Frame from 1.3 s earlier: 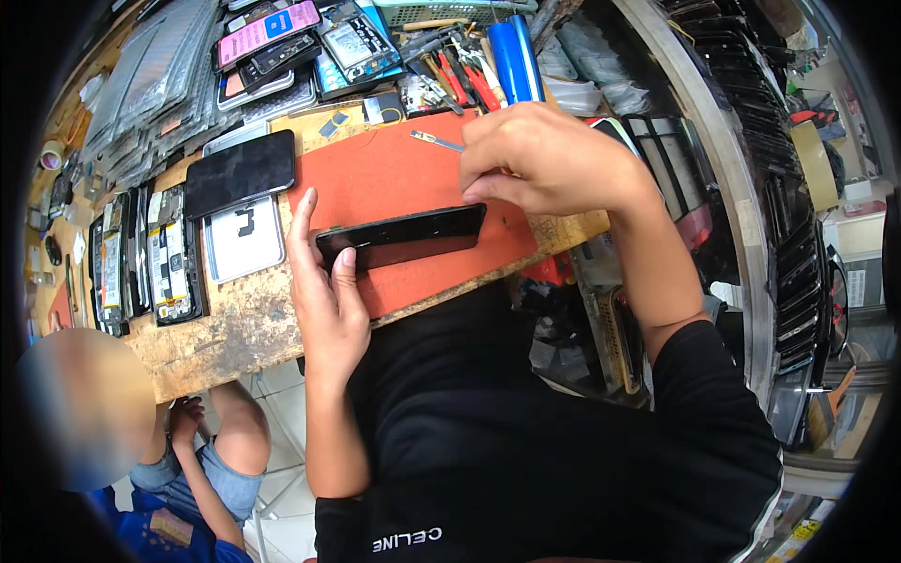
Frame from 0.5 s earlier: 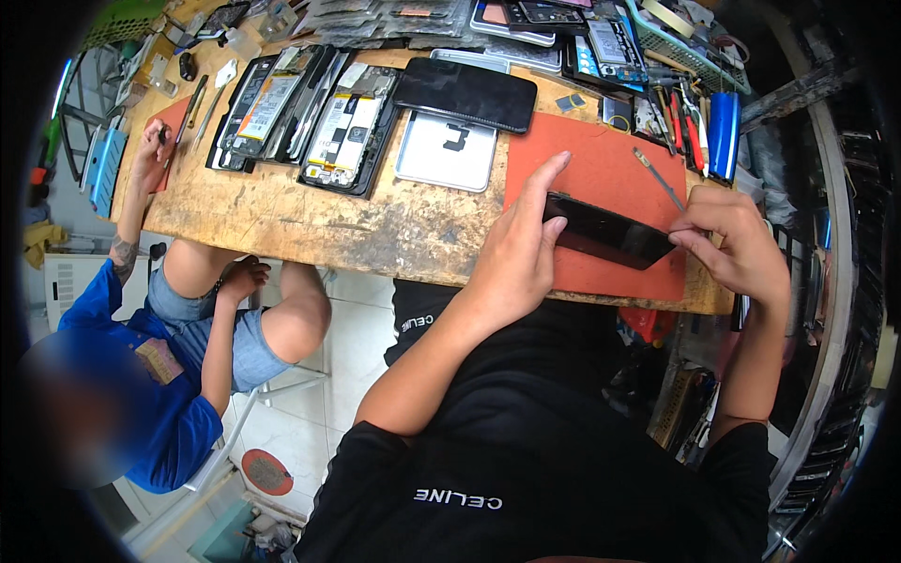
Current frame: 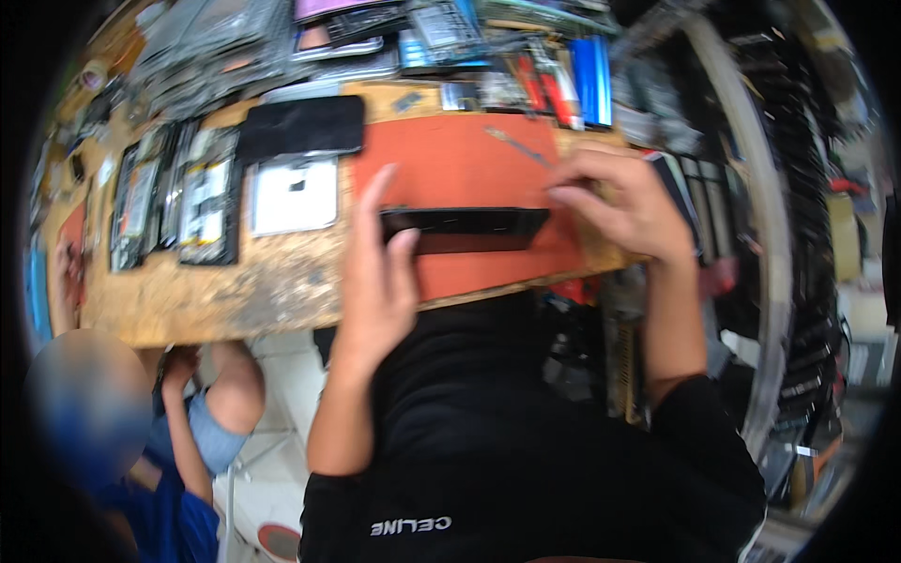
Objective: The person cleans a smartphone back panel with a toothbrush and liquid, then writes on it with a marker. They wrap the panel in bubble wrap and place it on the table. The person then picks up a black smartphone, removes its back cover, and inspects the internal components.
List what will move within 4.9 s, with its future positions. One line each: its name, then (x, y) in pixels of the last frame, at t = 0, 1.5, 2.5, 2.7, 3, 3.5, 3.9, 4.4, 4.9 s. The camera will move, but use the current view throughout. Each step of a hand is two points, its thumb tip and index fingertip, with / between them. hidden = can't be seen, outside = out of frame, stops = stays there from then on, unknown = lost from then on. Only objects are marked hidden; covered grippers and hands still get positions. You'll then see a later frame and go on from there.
black smartphone: (465, 227) (463, 225) (471, 164) (454, 176) (504, 172) (518, 187) (508, 192) (506, 201) (507, 203)
left hand: (400, 231)/(386, 167) (396, 229)/(392, 179) (484, 204)/(408, 115) (503, 204)/(398, 125) (482, 220)/(488, 141) (470, 233)/(502, 172) (463, 229)/(492, 175) (464, 239)/(490, 187) (450, 238)/(486, 191)
right hand: (559, 194)/(557, 187) (541, 234)/(543, 233) (539, 186)/(544, 181) (519, 186)/(522, 180) (533, 193)/(535, 187) (534, 199)/(538, 190) (531, 204)/(538, 195) (525, 212)/(530, 200) (540, 212)/(543, 205)

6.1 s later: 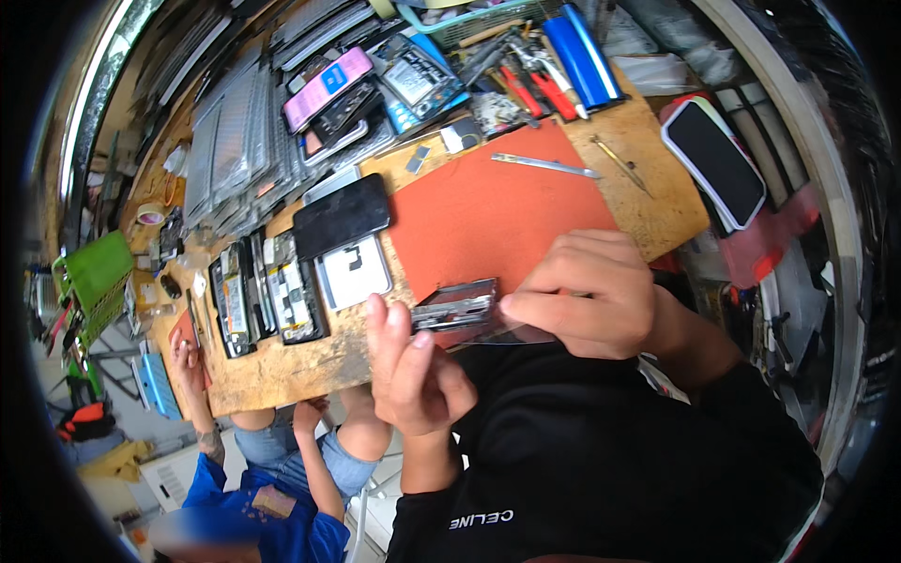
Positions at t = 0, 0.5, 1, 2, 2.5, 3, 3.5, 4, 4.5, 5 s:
black smartphone: (455, 308) (457, 318) (458, 320) (449, 318) (450, 315) (452, 317) (452, 311) (445, 256) (442, 256) (443, 240)
thin clear plastic sheet: (510, 332) (507, 358) (548, 357) (533, 372) (503, 325) (505, 321) (507, 312) (481, 275) (475, 273) (480, 257)
left hand: (432, 356)/(417, 328) (426, 380)/(424, 349) (429, 382)/(423, 357) (424, 375)/(404, 353) (425, 371)/(403, 348) (418, 376)/(405, 350) (408, 367)/(404, 338) (382, 293)/(399, 258) (375, 285)/(393, 251) (364, 233)/(386, 204)
right hand: (526, 312)/(518, 305) (516, 337)/(522, 323) (554, 333)/(562, 322) (551, 349)/(553, 336) (507, 319)/(506, 300) (516, 315)/(522, 305) (522, 304)/(525, 294) (511, 274)/(518, 267) (504, 272)/(505, 263) (499, 260)/(503, 254)

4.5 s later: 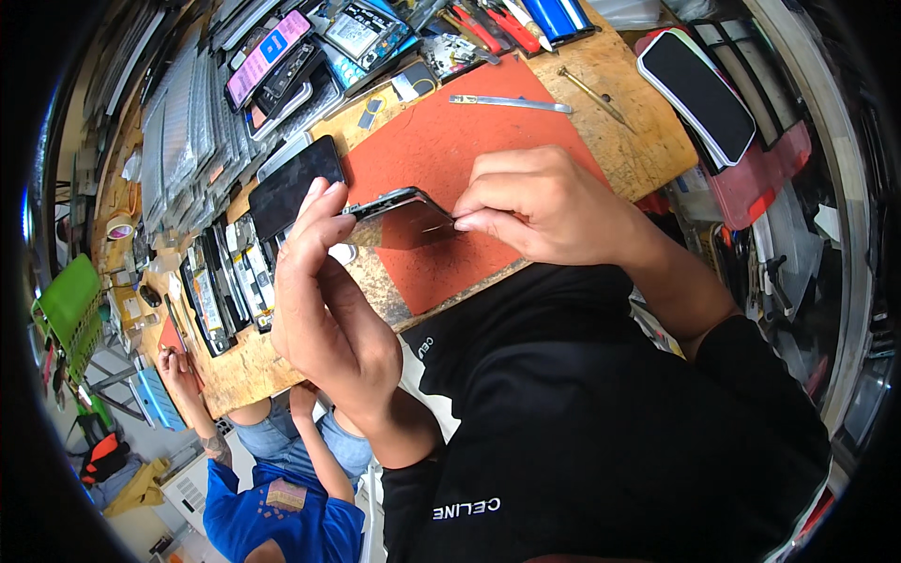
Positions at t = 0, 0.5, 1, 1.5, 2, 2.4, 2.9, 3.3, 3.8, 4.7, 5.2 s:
black smartphone: (397, 214) (397, 195) (401, 167) (377, 189) (446, 267) (448, 257) (451, 250) (448, 253) (449, 254) (458, 253) (457, 251)
thin clear plastic sheet: (441, 228) (444, 210) hidden hidden hidden hidden hidden hidden hidden hidden hidden
left hand: (328, 257)/(339, 216) (309, 201)/(327, 164) (320, 114)/(344, 102) (311, 129)/(317, 139) (350, 276)/(362, 288) (440, 318)/(373, 248) (424, 323)/(382, 262) (421, 327)/(381, 267) (421, 330)/(380, 268) (421, 325)/(388, 263) (421, 326)/(386, 263)
right hand: (472, 224)/(473, 214) (467, 211)/(470, 204) (529, 92)/(534, 56) (415, 263)/(417, 146) (516, 278)/(437, 213) (526, 255)/(432, 211) (570, 187)/(519, 139) (572, 166)/(552, 149) (548, 198)/(514, 155) (530, 249)/(463, 164) (528, 252)/(464, 166)

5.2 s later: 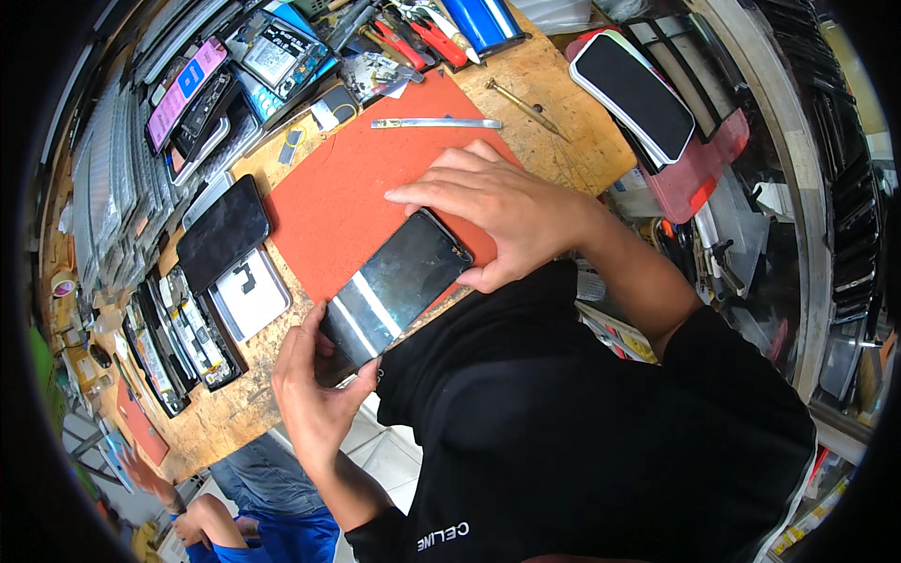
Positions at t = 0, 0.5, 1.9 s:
left hand: (369, 365)/(323, 306) (370, 367)/(320, 305) (416, 307)/(332, 243)
right hand: (468, 277)/(391, 197) (466, 276)/(389, 204) (457, 292)/(304, 263)

